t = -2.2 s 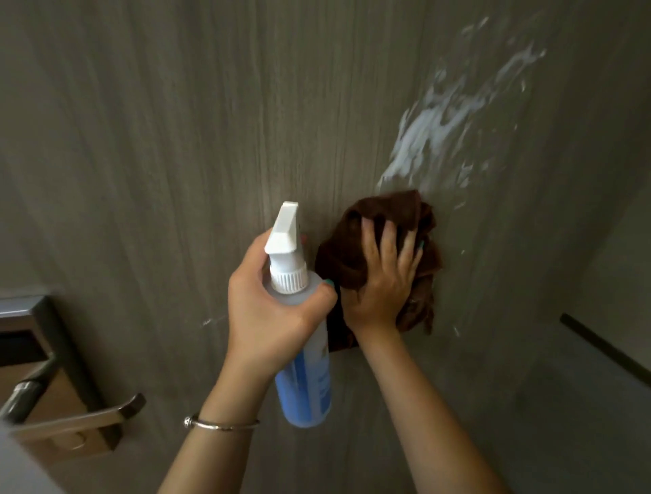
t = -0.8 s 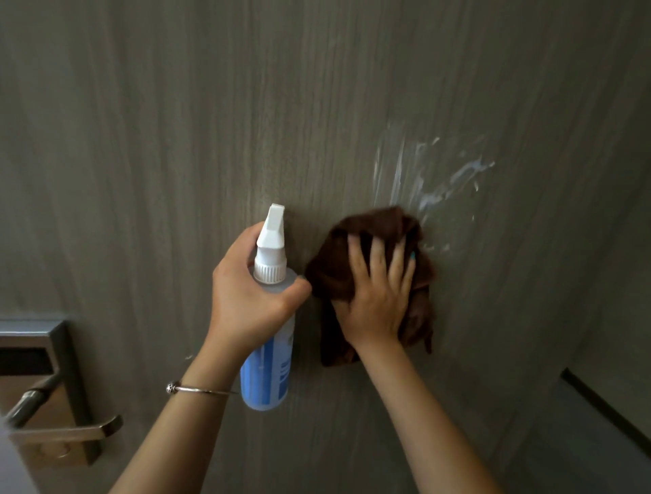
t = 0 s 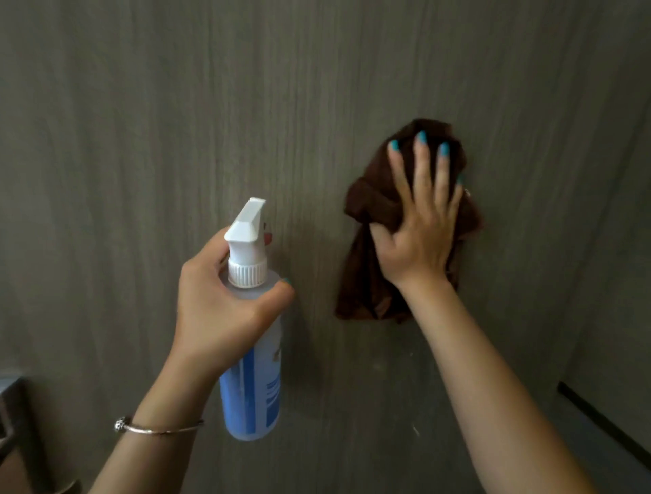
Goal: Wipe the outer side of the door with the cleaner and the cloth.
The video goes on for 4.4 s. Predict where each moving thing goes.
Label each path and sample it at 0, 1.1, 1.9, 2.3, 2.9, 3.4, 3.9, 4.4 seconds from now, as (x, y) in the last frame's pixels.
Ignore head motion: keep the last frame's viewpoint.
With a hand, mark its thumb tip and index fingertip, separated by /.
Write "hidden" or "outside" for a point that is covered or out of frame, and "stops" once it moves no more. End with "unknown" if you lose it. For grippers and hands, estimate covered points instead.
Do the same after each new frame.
spray bottle of blue cleaner: (250, 331) (344, 340) (290, 438) (273, 418) (309, 435) (346, 442) (329, 493) outside
dark brown cloth: (407, 224) (487, 265) (434, 307) (395, 361) (423, 393) (420, 414) (450, 433) (266, 426)
left hand: (285, 282)/(276, 241) (366, 295)/(356, 270) (335, 377)/(317, 312) (311, 369)/(298, 313) (334, 400)/(320, 371) (370, 413)/(349, 380) (346, 457)/(320, 416) outside/(109, 459)
right hand: (367, 203)/(395, 146) (454, 245)/(471, 202) (420, 281)/(448, 241) (362, 344)/(363, 307) (405, 371)/(427, 340) (387, 408)/(380, 372) (441, 412)/(453, 385) (237, 418)/(257, 375)

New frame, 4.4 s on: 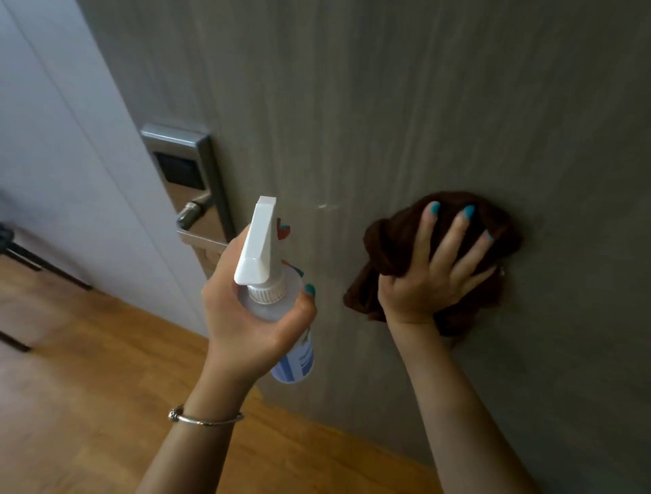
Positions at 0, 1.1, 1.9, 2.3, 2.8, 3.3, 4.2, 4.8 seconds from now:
spray bottle of blue cleaner: (277, 311) (488, 310) outside outside (130, 99) outside outside outside
dark brown cloth: (435, 263) outside outside outside outside (307, 210) outside hidden
left hand: (313, 281)/(282, 233) (538, 288)/(524, 217) outside outside outside outside outside unknown
right hand: (401, 244)/(439, 203) (581, 276)/(642, 231) unknown

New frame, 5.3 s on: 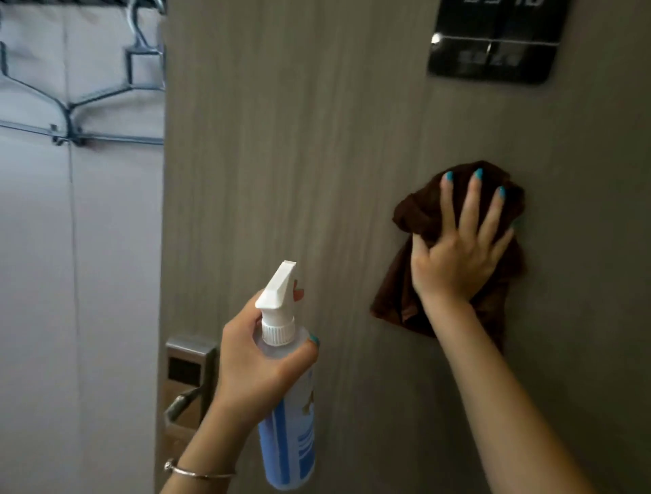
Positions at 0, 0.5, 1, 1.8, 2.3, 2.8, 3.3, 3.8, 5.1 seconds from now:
spray bottle of blue cleaner: (284, 382) (126, 329) (99, 313) (49, 369) (90, 446) outside outside outside outside
dark brown cloth: (455, 253) (263, 223) (283, 226) (254, 286) (330, 359) (345, 397) (272, 440) (241, 485) outside
left hand: (319, 341)/(307, 291) (181, 302)/(157, 278) (129, 274)/(138, 246) (89, 329)/(97, 286) (129, 407)/(137, 371) (124, 484)/(137, 439) outside outside outside
right hand: (421, 224)/(450, 179) (215, 202)/(246, 154) (250, 216)/(251, 174) (219, 279)/(223, 239) (298, 349)/(300, 314) (318, 373)/(340, 346) (245, 424)/(253, 396) (220, 469)/(218, 440) outside

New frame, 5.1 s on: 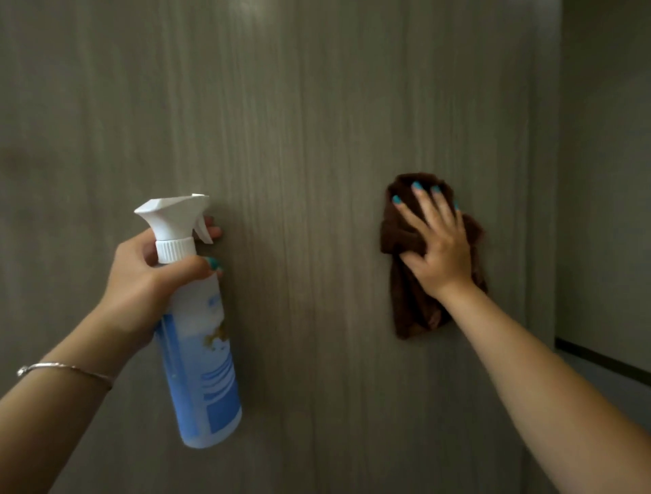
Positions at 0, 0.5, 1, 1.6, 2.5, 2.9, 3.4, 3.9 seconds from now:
spray bottle of blue cleaner: (191, 321) (196, 324) (94, 399) outside outside (228, 468) (275, 456) (267, 459)
dark brown cloth: (431, 255) (496, 288) (327, 343) (69, 439) (148, 469) (340, 424) (454, 403) (479, 414)
left hand: (217, 272)/(219, 230) (219, 264)/(216, 234) (128, 340)/(134, 290) outside outside (252, 428)/(250, 379) (291, 413)/(286, 375) (285, 415)/(279, 377)
right hand: (398, 245)/(401, 195) (481, 260)/(519, 241) (298, 321)/(324, 279) (10, 419)/(37, 365) (88, 467)/(98, 412) (300, 420)/(306, 373) (419, 394)/(425, 352) (458, 387)/(500, 367)

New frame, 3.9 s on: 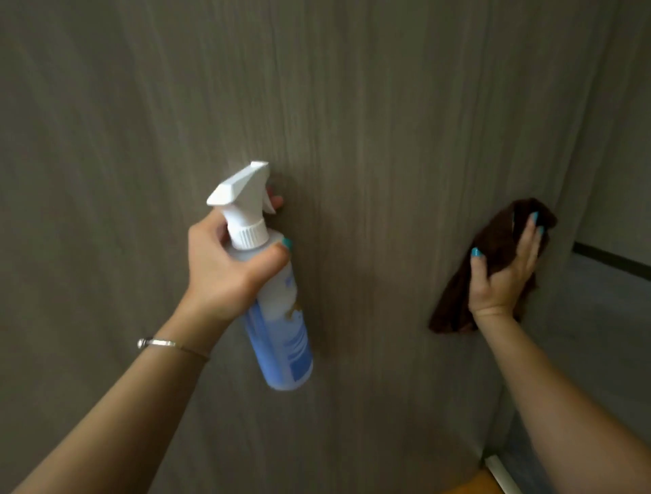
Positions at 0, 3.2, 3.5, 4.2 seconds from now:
spray bottle of blue cleaner: (267, 285) hidden outside (414, 438)
dark brown cloth: (495, 268) (198, 472) (316, 433) (480, 397)
right hand: (478, 239)/(528, 222) (178, 469)/(165, 440) (293, 424)/(293, 394) (459, 385)/(470, 359)

